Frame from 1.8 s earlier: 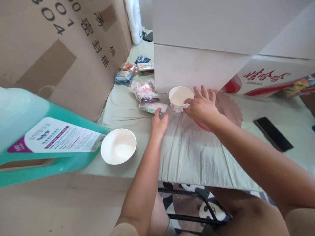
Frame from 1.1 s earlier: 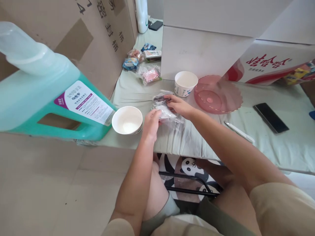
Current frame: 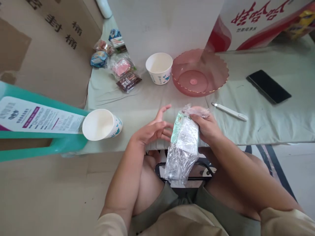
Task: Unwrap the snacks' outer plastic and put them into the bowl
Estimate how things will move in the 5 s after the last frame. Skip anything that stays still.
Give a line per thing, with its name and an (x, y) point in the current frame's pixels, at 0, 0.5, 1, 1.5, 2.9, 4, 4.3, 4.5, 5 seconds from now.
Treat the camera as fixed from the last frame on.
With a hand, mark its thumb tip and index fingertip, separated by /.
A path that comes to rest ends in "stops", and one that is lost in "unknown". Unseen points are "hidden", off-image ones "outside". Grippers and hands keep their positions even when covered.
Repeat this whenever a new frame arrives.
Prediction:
green and white snack packets: (185, 136) (186, 113) (180, 113) (187, 117) (193, 113) (182, 102) (174, 99) (166, 98) (177, 113)
clear plastic wrap: (182, 147) (181, 123) (180, 117) (186, 119) (190, 115) (180, 102) (173, 99) (165, 97) (175, 112)
white utility knife: (230, 111) (230, 111) (230, 111) (230, 111) (206, 118) (191, 119) (188, 126) (197, 133) (223, 112)
left hand: (173, 126)/(177, 114) (181, 109)/(180, 104) (177, 111)/(182, 108) (192, 130)/(190, 112) (187, 119)/(188, 119) (176, 111)/(179, 109) (172, 104)/(170, 103) (164, 98)/(160, 95) (169, 109)/(164, 99)
right hand: (187, 113)/(187, 111) (195, 129)/(189, 113) (181, 130)/(181, 128) (188, 116)/(190, 110) (210, 108)/(199, 112) (183, 103)/(183, 118) (177, 115)/(181, 127) (183, 121)/(188, 133) (223, 114)/(219, 105)

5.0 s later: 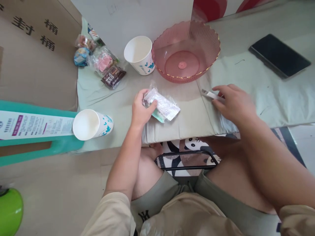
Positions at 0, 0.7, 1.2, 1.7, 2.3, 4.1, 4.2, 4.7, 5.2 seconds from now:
green and white snack packets: (162, 106) (173, 107) (178, 107) (177, 60) stops
clear plastic wrap: (162, 104) (172, 105) (170, 107) (176, 109) (181, 125) (173, 118) (171, 118) (176, 120) (179, 119)
white utility knife: (217, 98) (236, 93) stops
left hand: (155, 102)/(148, 92) (137, 100)/(135, 100) (149, 96)/(151, 98) (161, 118)/(161, 117) (182, 154)/(183, 154) (157, 115)/(160, 100) (152, 112)/(153, 95) (162, 130)/(164, 128) (157, 132)/(154, 136)
right hand: (216, 101)/(212, 91) (212, 97)/(210, 98) (189, 113)/(182, 109) (191, 111)/(191, 114) (206, 113)/(203, 115) unknown

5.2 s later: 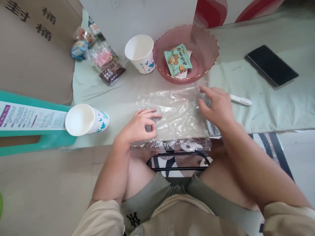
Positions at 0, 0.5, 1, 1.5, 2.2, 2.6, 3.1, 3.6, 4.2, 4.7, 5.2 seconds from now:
clear plastic wrap: (176, 119) (170, 115) (175, 105) (173, 109) (176, 109) (175, 108) (173, 109) (175, 113) (171, 117) (185, 117) (174, 114)
left hand: (153, 131)/(150, 135) (148, 115)/(145, 114) (153, 140)/(154, 118) (142, 114)/(142, 118) (146, 107)/(145, 111) (147, 108)/(145, 110) (150, 105)/(141, 95) (164, 117)/(169, 112) (156, 106)/(148, 94) (169, 108)/(175, 112) (167, 110)/(166, 97)
right hand: (202, 98)/(197, 87) (199, 130)/(196, 131) (224, 116)/(222, 119) (202, 118)/(203, 121) (205, 105)/(205, 100) (208, 103)/(213, 86) (183, 123)/(172, 113) (181, 128)/(179, 115) (183, 112)/(181, 114) (195, 113)/(198, 114) (181, 112)/(182, 111)

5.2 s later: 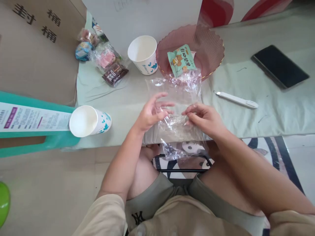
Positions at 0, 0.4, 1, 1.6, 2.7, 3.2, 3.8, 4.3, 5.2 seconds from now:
clear plastic wrap: (177, 117) (180, 120) (176, 108) (178, 115) (175, 111) (176, 111) (179, 112) (169, 110) hidden
left hand: (170, 113)/(169, 100) (166, 107)/(167, 110) (164, 108)/(162, 94) (166, 106)/(164, 107) (162, 114)/(162, 119) (160, 107)/(161, 95) (181, 111)/(179, 110) (166, 105)/(159, 103) unknown
right hand: (184, 115)/(185, 114) (189, 107)/(190, 112) (186, 108)/(194, 90) (192, 108)/(190, 108) (187, 113)/(186, 110) (188, 111)/(190, 96) (179, 107)/(179, 108) (188, 113)/(177, 114) (169, 113)/(165, 116)

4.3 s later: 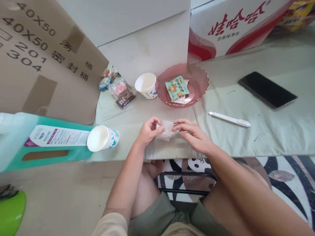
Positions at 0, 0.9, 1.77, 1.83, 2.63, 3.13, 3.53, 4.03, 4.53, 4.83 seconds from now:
clear plastic wrap: (166, 130) hidden (143, 97) stops
white utility knife: (229, 119) (229, 119) (229, 119) (229, 119) (229, 119) (229, 119) (229, 119) (229, 119) (220, 118) (230, 118)
dark brown snack packet: (125, 99) (125, 99) (116, 92) (113, 86) (144, 87) (113, 63) (159, 126) (164, 133) (159, 129) (161, 125)
clear plastic wrap: (125, 99) (125, 99) (117, 92) (114, 86) (146, 86) (114, 55) (159, 118) (165, 133) (159, 128) (161, 124)
right hand: (181, 133)/(172, 133) (167, 132)/(163, 134) (161, 133)/(159, 137) (162, 135)/(159, 138) (164, 133)/(161, 136) (165, 132)/(162, 135) (164, 139)/(167, 130) (165, 131)/(161, 128) (213, 117)/(213, 109) (220, 119)/(220, 116)

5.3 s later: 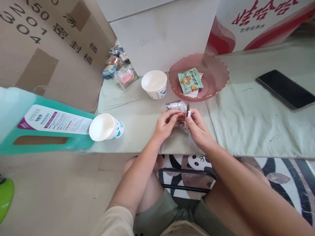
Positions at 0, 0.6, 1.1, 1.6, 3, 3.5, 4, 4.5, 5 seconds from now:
white utility knife: (188, 119) (179, 122) (207, 129) (233, 122) stops
dark brown snack packet: (177, 110) (171, 107) (166, 112) (182, 122) (182, 120) (181, 121) (178, 120) (211, 64) (195, 83)
clear plastic wrap: (177, 108) (173, 107) (166, 110) (180, 121) (185, 133) (182, 134) (179, 134) (185, 128) (178, 128)
left hand: (179, 113)/(181, 113) (174, 110)/(170, 103) (163, 109)/(158, 107) (170, 118)/(167, 108) (166, 135)/(166, 142) (163, 131)/(161, 123) (160, 123)/(167, 110) (160, 120)/(168, 110) (161, 120)/(169, 111)
right hand: (185, 115)/(182, 114) (172, 113)/(174, 126) (199, 128)/(197, 133) (208, 121)/(207, 107) (215, 140)/(204, 137) (193, 121)/(192, 112) (183, 125)/(174, 113) (203, 77)/(210, 73) (191, 139)/(186, 132)

